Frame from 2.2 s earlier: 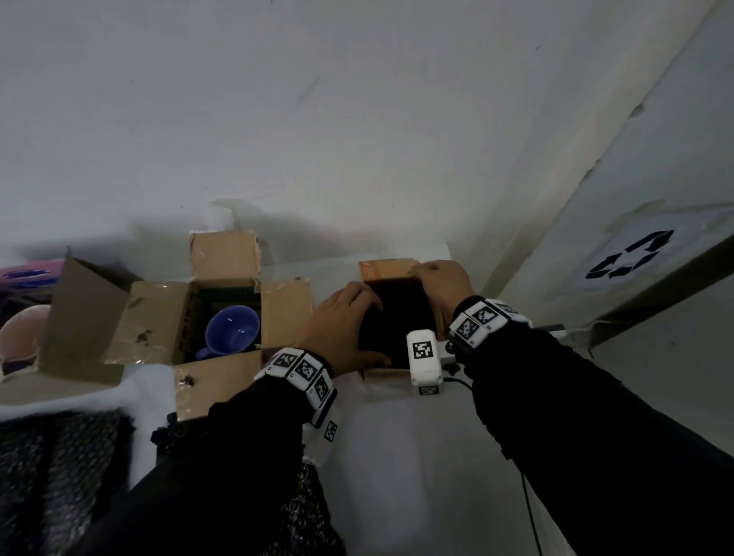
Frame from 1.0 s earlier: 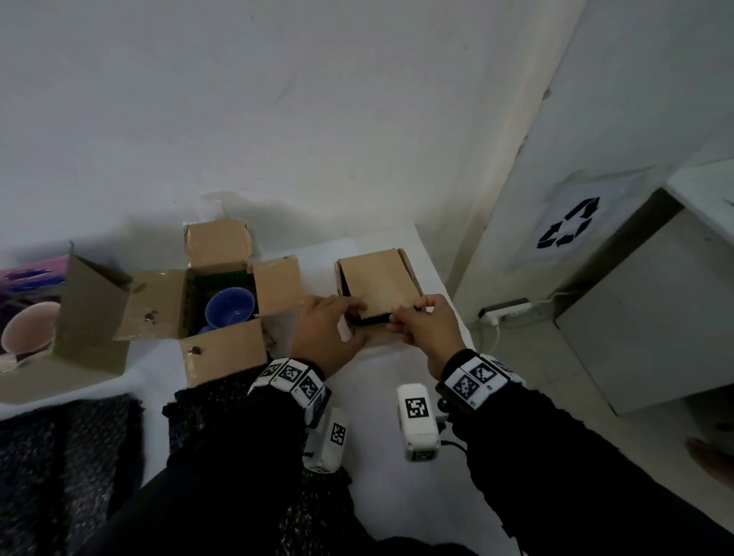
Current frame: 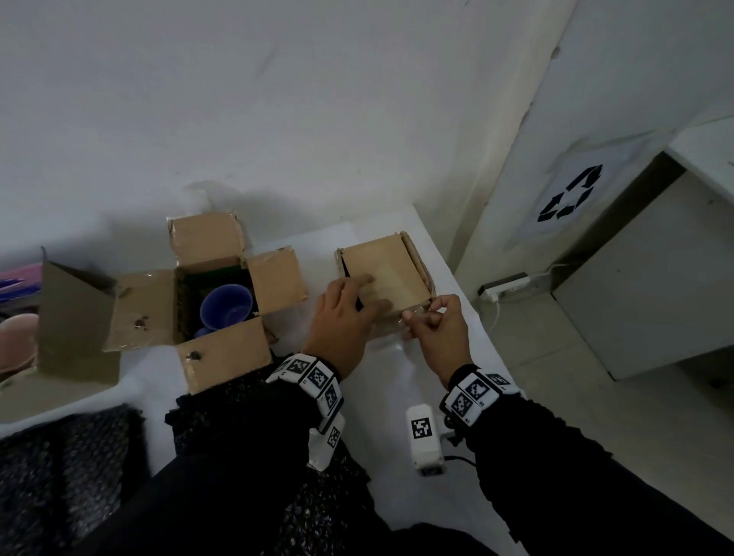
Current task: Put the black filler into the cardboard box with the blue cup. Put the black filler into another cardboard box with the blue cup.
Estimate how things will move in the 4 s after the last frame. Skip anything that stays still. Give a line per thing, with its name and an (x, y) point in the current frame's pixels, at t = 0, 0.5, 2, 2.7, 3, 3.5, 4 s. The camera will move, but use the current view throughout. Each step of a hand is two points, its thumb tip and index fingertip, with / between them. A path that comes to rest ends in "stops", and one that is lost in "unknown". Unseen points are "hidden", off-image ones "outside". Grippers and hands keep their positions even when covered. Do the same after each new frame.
black bubble-wrap filler piece: hidden hidden hidden (229, 425) (221, 428) (253, 409) (297, 420)
left hand: (366, 328)/(380, 303) (392, 316)/(382, 299) (336, 338)/(328, 323) (230, 526)/(226, 457) (239, 466)/(236, 446) (230, 439)/(230, 434) (283, 468)/(278, 463)
right hand: (408, 313)/(433, 311) (406, 301)/(432, 275) (417, 296)/(412, 287) (266, 460)/(278, 451) (239, 410)/(256, 405) (287, 404)/(293, 406) (341, 418)/(335, 397)

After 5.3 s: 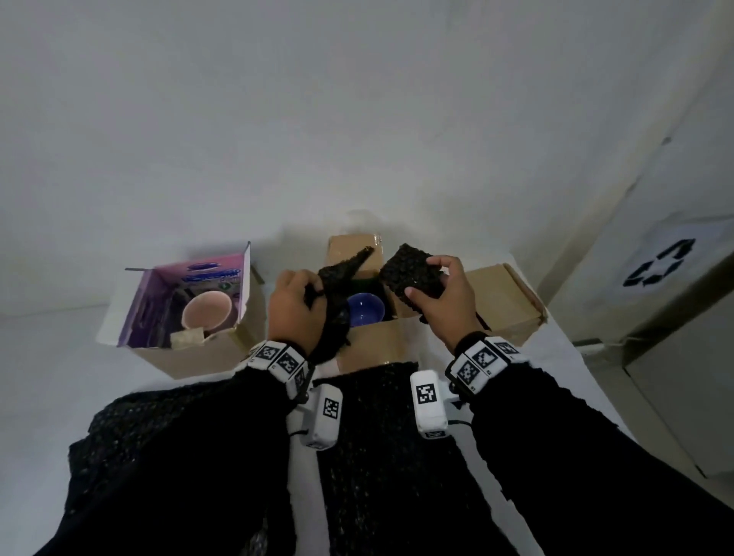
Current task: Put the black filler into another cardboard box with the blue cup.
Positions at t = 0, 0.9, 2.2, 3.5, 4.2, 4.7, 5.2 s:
black bubble-wrap filler piece: (396, 273) (336, 285) (347, 292) (344, 281) (343, 282) (349, 287) hidden
left hand: (317, 302)/(318, 292) (332, 310)/(326, 280) (337, 315)/(332, 306) (360, 320)/(333, 326) (351, 315)/(332, 325) (361, 330)/(342, 332) (366, 448)/(376, 379)
right hand: (406, 292)/(426, 264) (377, 291)/(378, 295) (354, 301)/(356, 297) (381, 293)/(381, 290) (377, 296)/(378, 291) (400, 340)/(399, 338) (413, 437)/(398, 431)

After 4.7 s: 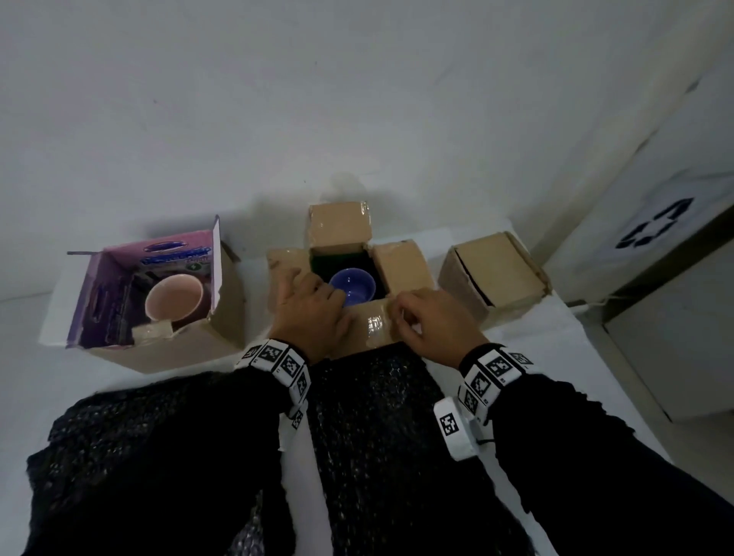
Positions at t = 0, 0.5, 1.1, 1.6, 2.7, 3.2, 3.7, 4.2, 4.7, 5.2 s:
black bubble-wrap filler piece: hidden (386, 378) (383, 354) (369, 333) (351, 299) (356, 300) (348, 306) hidden hidden hidden
left hand: (354, 313)/(331, 315) (366, 441)/(373, 366) (332, 365)/(363, 339) (341, 341)/(325, 333) (342, 299)/(346, 288) (362, 310)/(347, 302) (342, 323)/(336, 315) (334, 329)/(334, 319) (342, 332)/(340, 314) (344, 317)/(328, 318)
right hand: (398, 322)/(396, 319) (415, 423)/(398, 418) (410, 367)/(415, 366) (393, 354)/(394, 337) (368, 292)/(366, 291) (361, 287)/(367, 284) (356, 321)/(351, 297) (372, 326)/(376, 312) (375, 327)/(381, 310) (390, 322)/(384, 310)

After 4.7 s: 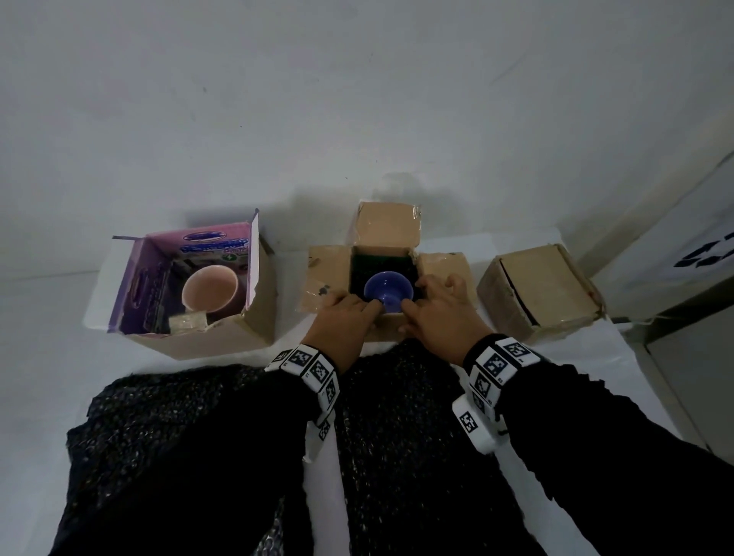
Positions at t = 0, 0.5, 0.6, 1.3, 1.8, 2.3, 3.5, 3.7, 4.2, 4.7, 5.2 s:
black bubble-wrap filler piece: hidden hidden hidden (408, 380) (421, 391) (422, 371) (355, 256) (362, 260) (363, 287) (365, 287) (377, 307)
left hand: (373, 339)/(373, 320) (377, 324)/(360, 322) (378, 320)/(361, 320) (396, 421)/(394, 355) (410, 424)/(412, 365) (409, 399)/(406, 353) (341, 324)/(350, 308) (355, 322)/(355, 314) (360, 312)/(350, 314) (369, 303)/(358, 274) (345, 291)/(358, 282)
right hand: (408, 336)/(415, 319) (424, 333)/(419, 319) (426, 337)/(417, 316) (424, 414)/(423, 402) (448, 406)/(443, 391) (441, 408)/(429, 379) (374, 262)/(365, 263) (370, 283)/(358, 276) (369, 279)/(357, 275) (382, 298)/(362, 277) (374, 285)/(371, 296)

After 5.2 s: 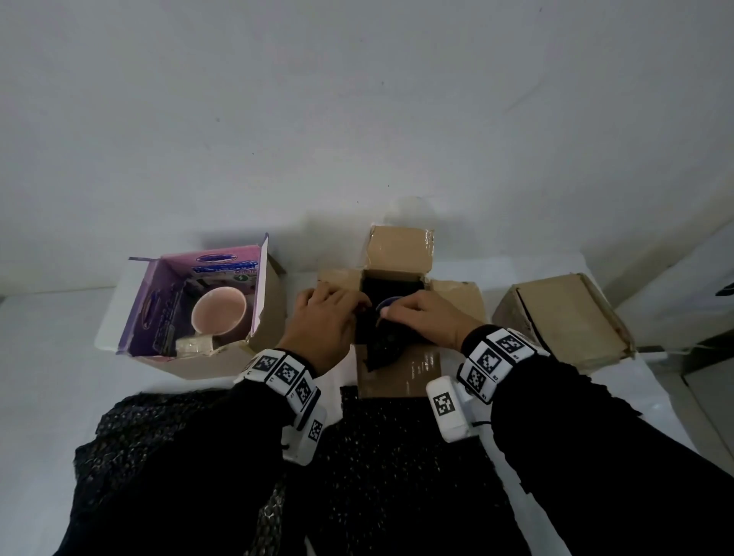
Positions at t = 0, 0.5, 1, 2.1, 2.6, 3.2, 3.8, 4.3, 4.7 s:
black bubble-wrap filler piece: (384, 336) (391, 332) (383, 331) (376, 329) (388, 289) stops
left hand: (352, 319)/(366, 309) (364, 334)/(359, 329) (376, 349)/(361, 334) (365, 353)/(361, 336) (369, 345)/(361, 340) (360, 344)/(354, 347) (356, 353)/(354, 344) (377, 350)/(373, 335) (371, 351)/(368, 334)
right hand: (381, 314)/(379, 324) (394, 333)/(378, 333) (396, 337)/(383, 328) (388, 336)/(397, 343) (395, 345)/(409, 350) (398, 342)/(412, 350) (403, 327)/(401, 330) (403, 330)/(411, 330) (403, 328)/(411, 328)

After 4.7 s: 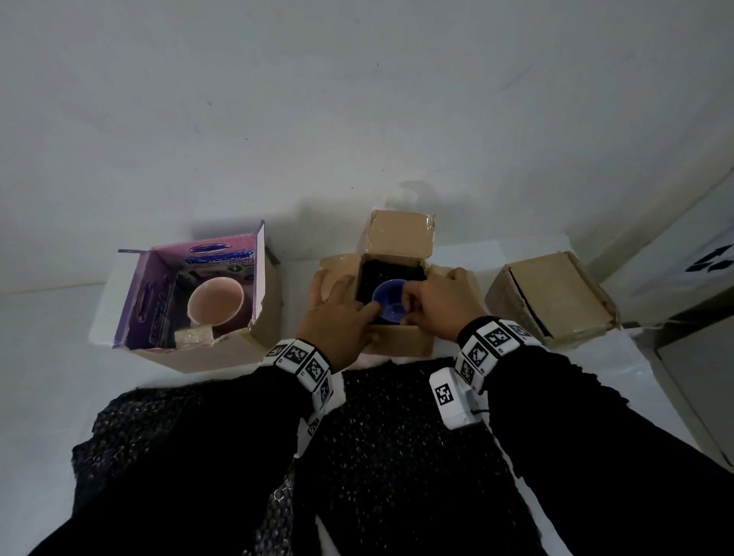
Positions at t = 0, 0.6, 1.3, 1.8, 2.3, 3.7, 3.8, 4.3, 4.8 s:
black bubble-wrap filler piece: hidden hidden (430, 402) (424, 413) (405, 356) (425, 297) (423, 302) (409, 308) (423, 305)
left hand: (373, 334)/(369, 318) (375, 346)/(370, 329) (407, 479)/(429, 411) (410, 433)/(397, 393) (390, 380)/(393, 303) (390, 317)/(408, 308) (405, 316)/(408, 319) (399, 325)/(386, 325) (411, 330)/(375, 328)
right hand: (402, 310)/(410, 310) (430, 347)/(428, 330) (464, 459)/(449, 450) (443, 441)/(445, 436) (427, 406)/(408, 375) (445, 282)/(412, 291) (436, 293)/(415, 309) (408, 311)/(401, 295) (417, 320)/(424, 311)

